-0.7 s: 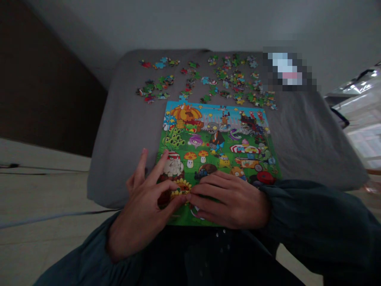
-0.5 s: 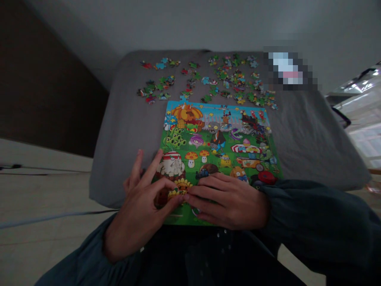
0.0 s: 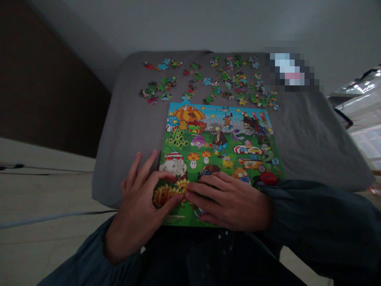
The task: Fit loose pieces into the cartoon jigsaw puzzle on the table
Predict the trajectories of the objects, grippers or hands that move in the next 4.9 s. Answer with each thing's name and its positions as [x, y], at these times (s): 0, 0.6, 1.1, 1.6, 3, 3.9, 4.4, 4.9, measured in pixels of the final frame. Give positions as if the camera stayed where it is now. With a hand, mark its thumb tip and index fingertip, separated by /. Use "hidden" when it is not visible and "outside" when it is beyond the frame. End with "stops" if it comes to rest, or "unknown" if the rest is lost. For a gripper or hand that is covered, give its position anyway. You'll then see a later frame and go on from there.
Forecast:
left hand: [181, 193]/[170, 179] [177, 200]/[169, 186] [173, 192]/[168, 175] [174, 192]/[170, 173] [167, 132]/[170, 117] [220, 124]/[210, 133] unknown
right hand: [199, 219]/[186, 196] [189, 199]/[188, 193] [187, 195]/[184, 191] [201, 230]/[192, 210] [257, 105]/[243, 99] [254, 106]/[243, 106] [250, 107]/[240, 108] [247, 110]/[238, 109]

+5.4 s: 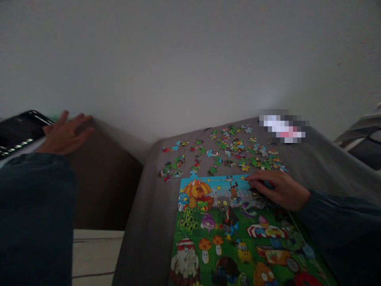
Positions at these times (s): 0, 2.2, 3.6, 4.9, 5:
dark multicolored puzzle piece: hidden hidden [248, 161] [230, 211] [231, 211]
right hand: [253, 181]/[245, 182] [253, 180]/[245, 180] [251, 164]/[248, 162] [241, 240]/[236, 236] [240, 240]/[236, 235]

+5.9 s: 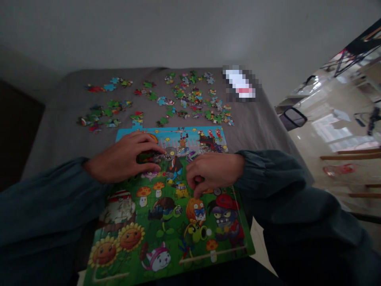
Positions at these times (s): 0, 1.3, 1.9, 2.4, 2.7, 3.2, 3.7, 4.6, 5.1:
dark multicolored puzzle piece: [197, 180] [173, 156] [204, 136] [182, 149] [171, 145] [163, 140] [163, 135] [159, 134] hidden
left hand: [162, 170]/[165, 155] [176, 185]/[177, 146] [162, 183]/[168, 146] [187, 157]/[187, 149] [177, 149]/[174, 148] [169, 145]/[164, 137] [166, 137]/[161, 130] [163, 135]/[158, 130] [137, 106]/[137, 100]
right hand: [194, 200]/[195, 192] [170, 168]/[170, 161] [207, 136]/[199, 134] [179, 160]/[173, 138] [193, 124]/[189, 117] [213, 109]/[213, 104] [215, 104]/[215, 98] [202, 112]/[200, 102] [209, 106]/[208, 102]

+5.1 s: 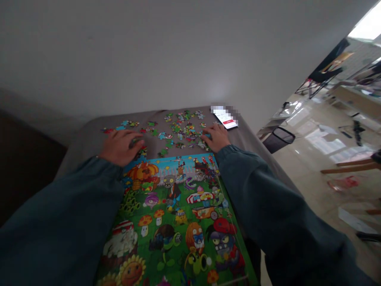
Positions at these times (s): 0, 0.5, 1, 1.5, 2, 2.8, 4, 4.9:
light blue puzzle piece: [162, 136] [165, 136] [162, 134] [168, 164] [168, 168] [169, 171] [169, 170] [173, 184]
left hand: [144, 142]/[144, 137] [162, 140]/[161, 136] [164, 136]/[161, 131] [176, 167]/[173, 173] [170, 166]/[167, 180] [174, 173]/[165, 184] [170, 175]/[168, 177] [175, 188]/[176, 188]
right hand: [202, 136]/[202, 132] [198, 139]/[196, 137] [194, 147]/[188, 147] [174, 177]/[176, 169] [174, 176]/[177, 166] [175, 179]/[174, 174] [180, 169]/[181, 168] [200, 149]/[196, 145]

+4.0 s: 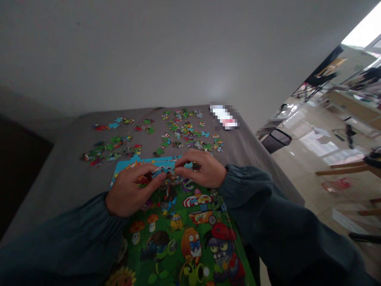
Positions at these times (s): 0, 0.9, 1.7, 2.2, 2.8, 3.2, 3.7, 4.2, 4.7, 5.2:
light blue puzzle piece: [164, 171] [169, 186] [167, 199] [170, 191] [164, 176] [165, 174] [169, 180] [171, 171] stops
gray-blue puzzle piece: hidden hidden hidden [158, 143] [198, 144] [200, 147] [173, 171] [179, 172] [174, 175] [174, 175]
left hand: [165, 176]/[163, 179] [171, 191]/[171, 191] [167, 208]/[170, 204] [170, 198]/[171, 196] [169, 178]/[162, 184] [168, 177]/[165, 165] [172, 183]/[171, 169] [164, 175]/[167, 164] [164, 176]/[168, 169] [165, 180]/[171, 179]
right hand: [176, 170]/[177, 169] [198, 148]/[194, 145] [128, 159]/[135, 150] [160, 151]/[158, 144] [202, 149]/[195, 143] [201, 153]/[196, 145] [174, 189]/[164, 165] [181, 182]/[172, 162] [178, 183]/[177, 174] [177, 179]/[174, 170]

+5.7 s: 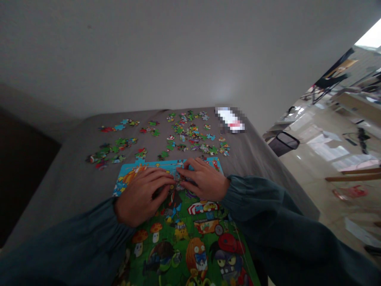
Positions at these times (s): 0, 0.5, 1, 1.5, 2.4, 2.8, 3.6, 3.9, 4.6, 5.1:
light blue puzzle piece: [176, 175] [176, 175] [176, 174] [181, 167] stops
left hand: [170, 186]/[176, 185] [170, 186]/[177, 185] [171, 186]/[177, 185] [173, 191]/[181, 179] stops
right hand: [181, 184]/[177, 175] [180, 184]/[176, 174] [179, 184]/[176, 175] [188, 172]/[183, 165] [186, 179]/[181, 172] stops

